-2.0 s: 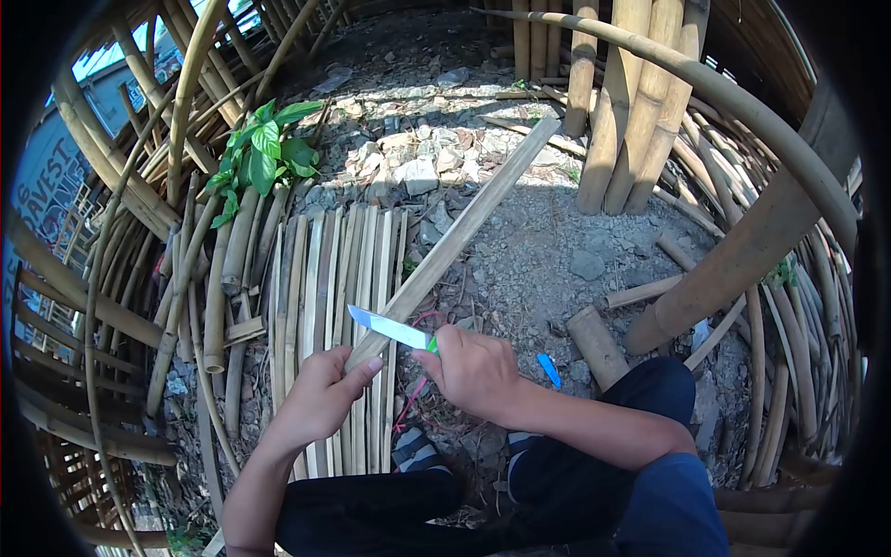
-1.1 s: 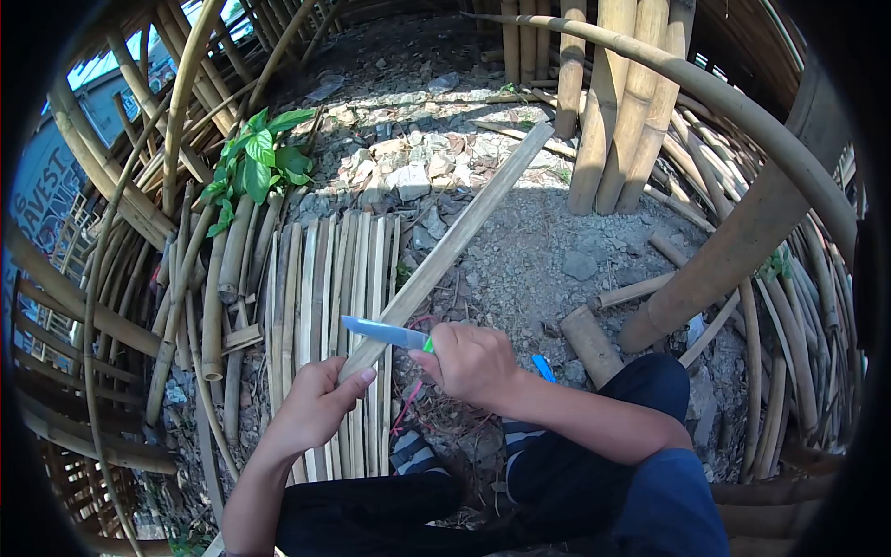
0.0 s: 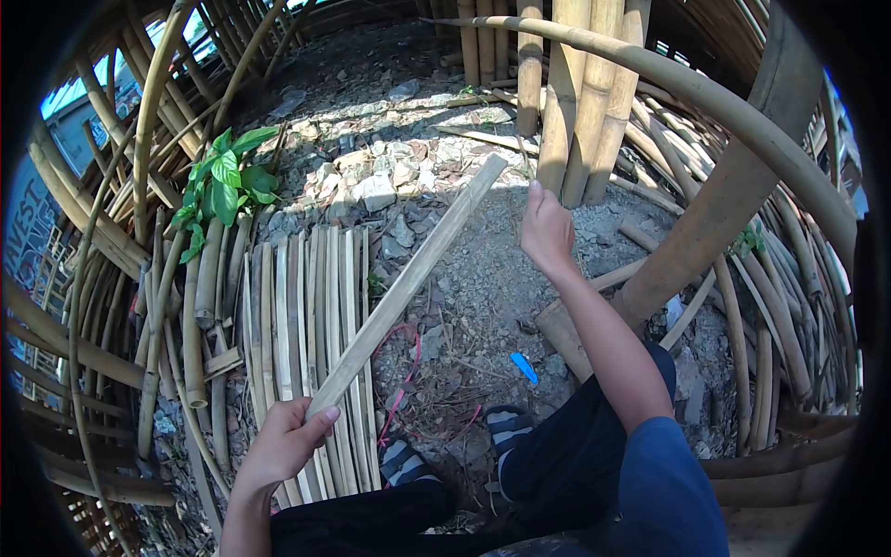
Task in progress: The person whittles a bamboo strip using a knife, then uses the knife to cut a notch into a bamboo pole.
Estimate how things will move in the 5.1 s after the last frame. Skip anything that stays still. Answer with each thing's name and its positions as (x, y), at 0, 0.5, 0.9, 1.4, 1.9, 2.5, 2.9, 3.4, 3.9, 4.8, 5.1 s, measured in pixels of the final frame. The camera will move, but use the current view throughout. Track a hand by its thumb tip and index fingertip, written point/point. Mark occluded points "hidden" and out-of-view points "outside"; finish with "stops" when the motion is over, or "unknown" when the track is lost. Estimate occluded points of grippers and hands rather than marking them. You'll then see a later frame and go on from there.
long flat bamboo strip: (406, 283) (404, 277) (396, 292) (407, 278) (409, 286) (399, 280) (248, 405) (381, 287) (403, 256) (436, 205) (420, 198)
knife with green handle: (532, 178) (470, 228) (499, 196) (449, 258) (476, 229) (584, 162) (437, 347) (455, 327) (468, 294) (427, 277) (385, 327)
left hand: (337, 410)/(331, 434) (331, 410)/(327, 435) (331, 410)/(325, 435) (331, 410)/(326, 434) (332, 415)/(326, 440) (320, 409)/(314, 435) (352, 391)/(321, 400) (371, 355)/(330, 320) (403, 362)/(417, 377) (340, 387)/(325, 417) (335, 381)/(318, 411)
right hand: (529, 186)/(536, 206) (468, 242)/(493, 248) (491, 214)/(512, 226) (455, 263)/(480, 266) (485, 230)/(509, 233) (577, 164)/(573, 186) (422, 385)/(416, 354) (428, 372)/(428, 374) (430, 304)/(432, 312) (427, 289)/(444, 294) (382, 340)/(415, 330)

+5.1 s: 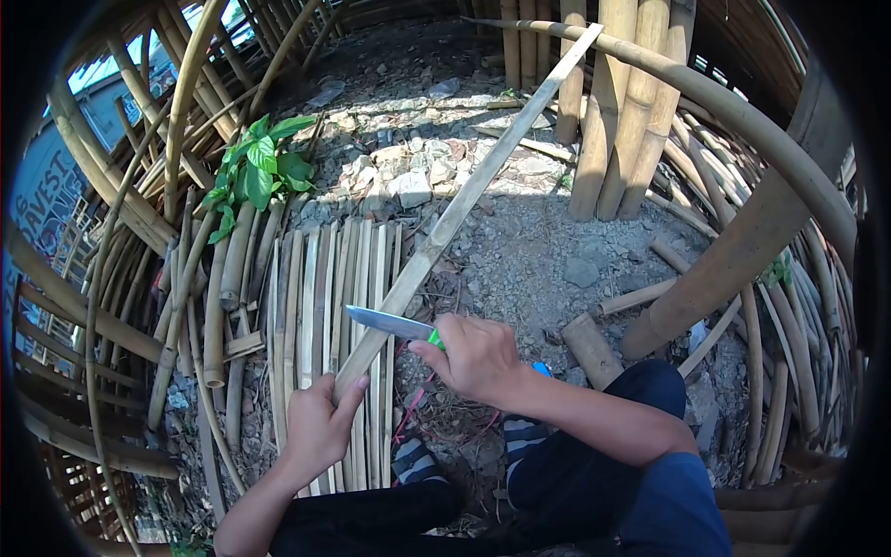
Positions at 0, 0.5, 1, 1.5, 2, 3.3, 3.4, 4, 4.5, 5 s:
long flat bamboo strip: (462, 203) (450, 210) (414, 204) (422, 192) (438, 226) (439, 384) (439, 383) (436, 376) (422, 354) (439, 351)
knife with green handle: (418, 331) (417, 313) (540, 195) (452, 269) (516, 236) (423, 421) (423, 419) (429, 406) (420, 397) (440, 390)
left hand: (362, 380)/(341, 407) (354, 384)/(331, 412) (336, 385)/(317, 418) (327, 373)/(303, 408) (332, 389)/(308, 420) (387, 418)/(381, 443) (388, 417)/(383, 442) (384, 409)/(380, 433) (361, 404)/(364, 429) (368, 404)/(361, 433)
right hand: (414, 345)/(448, 337) (414, 324)/(452, 321) (530, 212)/(545, 239) (447, 284)/(481, 287) (482, 235)/(488, 258) (419, 428)/(437, 431) (419, 425)/(437, 432) (437, 402)/(457, 410) (421, 403)/(440, 408) (432, 396)/(461, 396)

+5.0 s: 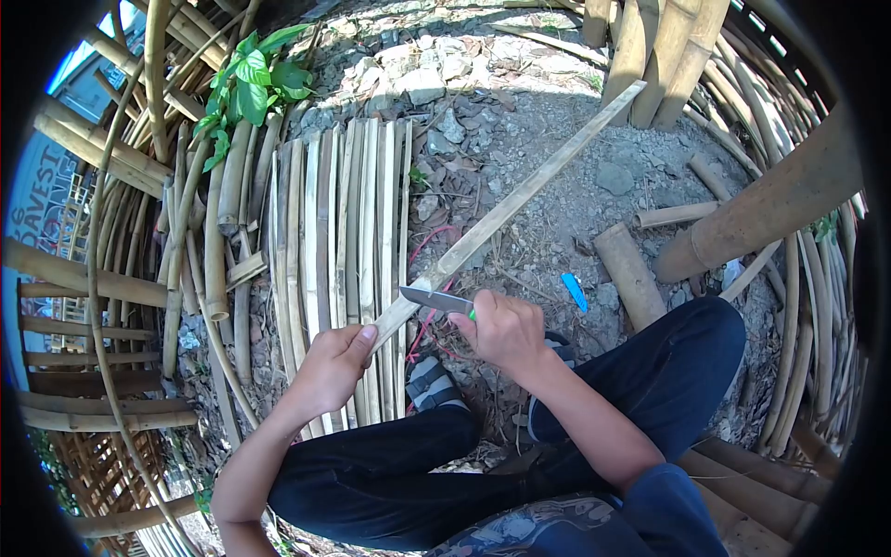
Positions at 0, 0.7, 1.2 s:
knife with green handle: (459, 306) (453, 289) (447, 324)
left hand: (371, 326)/(364, 362) (362, 343)/(352, 378) (372, 339)/(360, 372)
right hand: (450, 314)/(484, 314) (449, 310)/(472, 321) (439, 333)/(472, 337)

